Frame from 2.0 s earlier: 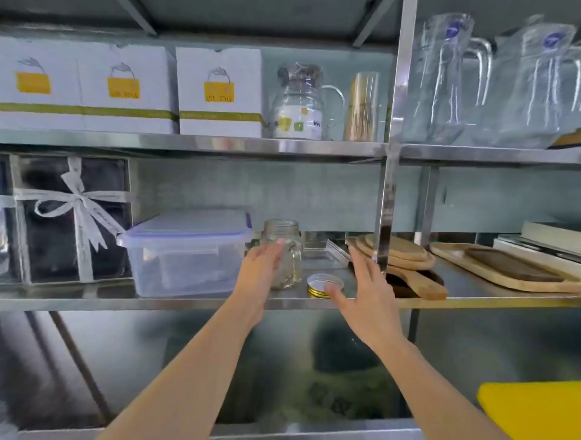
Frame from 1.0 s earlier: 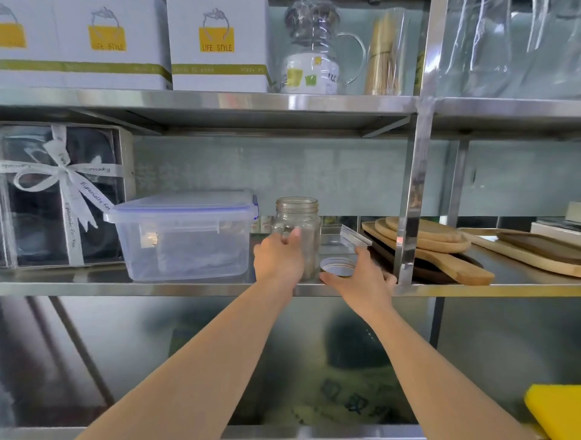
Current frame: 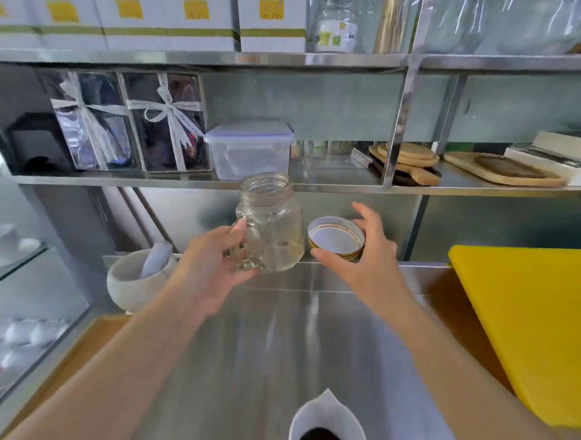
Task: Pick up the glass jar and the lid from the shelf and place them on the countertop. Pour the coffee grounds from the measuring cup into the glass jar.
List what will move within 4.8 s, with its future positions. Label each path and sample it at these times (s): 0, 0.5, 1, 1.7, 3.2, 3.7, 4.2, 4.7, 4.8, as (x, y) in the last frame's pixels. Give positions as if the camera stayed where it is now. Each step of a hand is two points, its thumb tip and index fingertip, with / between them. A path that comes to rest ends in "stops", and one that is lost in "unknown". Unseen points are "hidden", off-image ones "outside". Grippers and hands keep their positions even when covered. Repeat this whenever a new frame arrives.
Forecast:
glass jar with handle: (270, 224) (202, 405) outside outside stops
gold metal jar lid: (336, 239) (301, 438) outside outside outside stops
translucent plastic measuring cup: (327, 423) (327, 423) (327, 423) (327, 423) (364, 436) (343, 432) outside outside outside
left hand: (247, 224)/(255, 235) (168, 412)/(178, 419) outside outside (322, 419)/(341, 424) outside outside outside outside
right hand: (311, 251)/(351, 203) outside/(316, 364) outside outside outside outside outside outside outside

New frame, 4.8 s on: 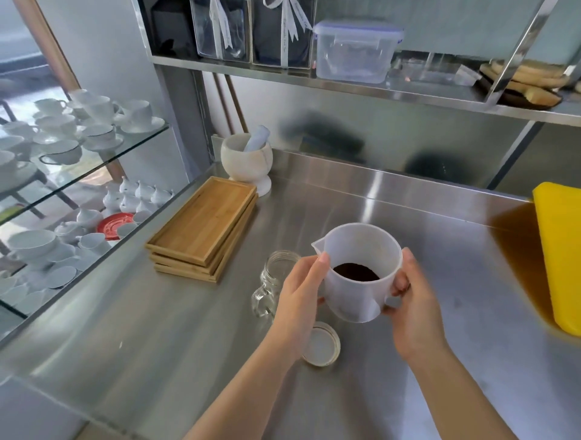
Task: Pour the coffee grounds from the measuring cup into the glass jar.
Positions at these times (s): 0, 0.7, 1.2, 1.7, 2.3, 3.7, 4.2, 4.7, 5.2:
glass jar with handle: (277, 283) (286, 284) (301, 285) (310, 285) stops
translucent plastic measuring cup: (360, 271) (349, 265) (364, 260) (363, 248) (354, 246) (332, 239) (328, 236) (328, 232) (325, 231)
left hand: (325, 254)/(337, 261) (262, 277)/(262, 299) (281, 270)/(274, 287) (293, 261)/(285, 278) (292, 254)/(285, 277) stops
right hand: (401, 252)/(396, 282) (385, 244)/(389, 267) (389, 239)/(382, 236) (375, 222)/(372, 225) (356, 216)/(358, 216) (320, 221)/(333, 212) (321, 221)/(332, 213) (320, 219)/(332, 208) (314, 223)/(327, 213)

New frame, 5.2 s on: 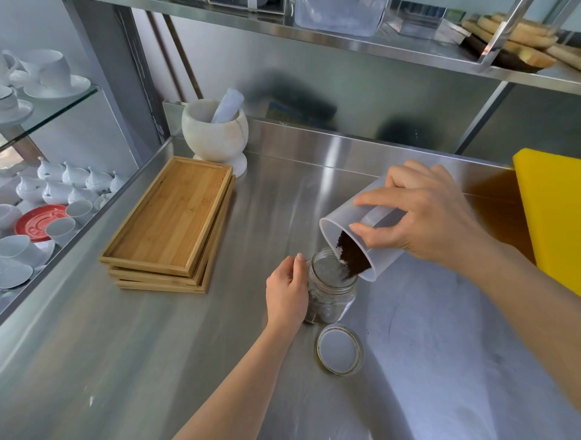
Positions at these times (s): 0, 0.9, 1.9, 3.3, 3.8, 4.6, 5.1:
translucent plastic measuring cup: (363, 232) (359, 229) (356, 229) (357, 227) (359, 225) (357, 221) (356, 219)
right hand: (350, 225)/(357, 207) (344, 222)/(353, 207) (338, 233)/(348, 214) (342, 230)/(349, 213) (342, 235)/(350, 214) stops

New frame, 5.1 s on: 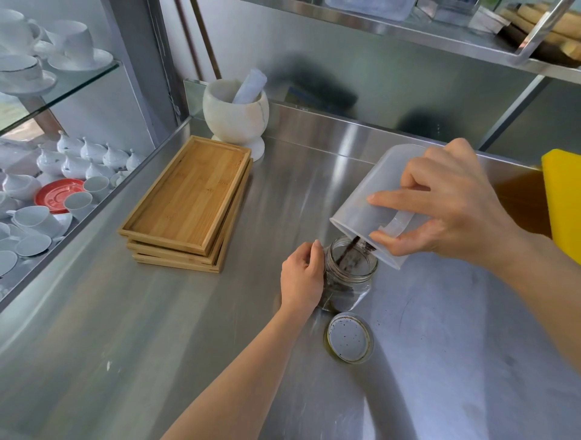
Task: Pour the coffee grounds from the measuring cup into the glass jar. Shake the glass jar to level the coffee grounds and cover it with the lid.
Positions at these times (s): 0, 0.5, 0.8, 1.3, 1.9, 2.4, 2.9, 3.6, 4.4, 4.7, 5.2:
glass jar with handle: (348, 276) (348, 276) (348, 276) (348, 276) (348, 276) (348, 276) (348, 276) (348, 276) (347, 273) (368, 274) (365, 262)
translucent plastic measuring cup: (382, 206) (383, 205) (382, 202) (381, 208) (402, 223) (443, 251) (436, 277) (440, 273) stops
left hand: (317, 241)/(308, 265) (316, 242)/(309, 267) (316, 242)/(309, 268) (317, 241)/(310, 268) (318, 242)/(308, 266) (315, 241)/(311, 267) (314, 241)/(308, 266) (317, 241)/(315, 269) (325, 239)/(313, 269) (354, 241)/(346, 266) (290, 194)/(276, 183)
right hand: (365, 221)/(377, 203) (366, 223)/(378, 203) (366, 220)/(376, 200) (365, 237)/(372, 208) (406, 216)/(414, 194) (479, 252)/(471, 248) (472, 282)/(458, 284) (504, 253)/(514, 236) (326, 306)/(354, 247) (342, 315)/(358, 259) (341, 291)/(375, 239)

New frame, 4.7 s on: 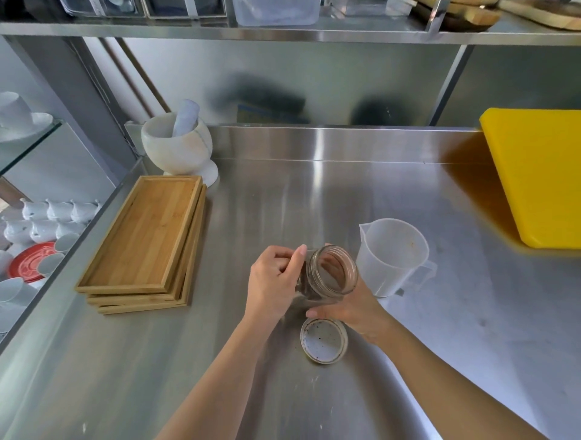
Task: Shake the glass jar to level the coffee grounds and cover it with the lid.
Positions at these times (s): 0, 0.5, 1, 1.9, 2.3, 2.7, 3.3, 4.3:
glass jar with handle: (325, 272) (315, 262) (318, 263) (311, 252) (312, 254) (315, 256) (301, 267) (301, 272)
left hand: (302, 245)/(302, 270) (222, 217)/(214, 207) (256, 221)/(258, 213) (236, 215)/(239, 196) (261, 217)/(268, 206) (224, 195)/(227, 185) (270, 240)/(275, 271) (269, 244)/(279, 278)
right hand: (308, 318)/(314, 260) (296, 297)/(320, 238) (299, 298)/(322, 240) (290, 285)/(317, 230) (290, 289)/(317, 232) (293, 290)/(319, 233) (283, 301)/(301, 243) (303, 365)/(311, 305)

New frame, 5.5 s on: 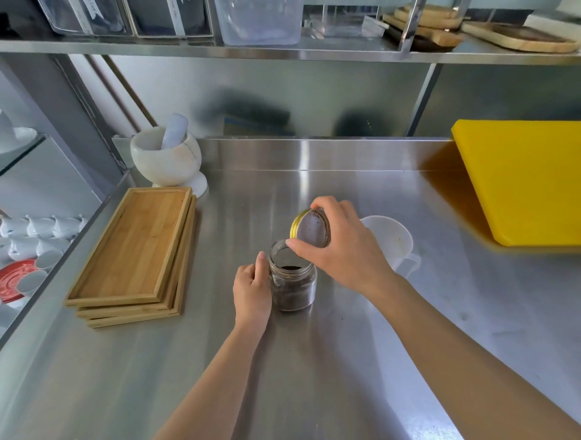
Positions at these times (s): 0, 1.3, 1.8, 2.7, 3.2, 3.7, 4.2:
gold metal jar lid: (310, 230) (290, 251) stops
left hand: (261, 253)/(265, 289) (260, 254)/(270, 280) (261, 254)/(271, 282) (264, 252)/(268, 283) (263, 252)/(268, 282) (265, 252)/(271, 284) (265, 254)/(276, 284)
right hand: (287, 239)/(308, 207) (287, 280)/(271, 228) (299, 276)/(264, 238) (288, 283)/(285, 246) (299, 278)/(268, 239) (271, 267)/(285, 228) (270, 267)/(299, 242)

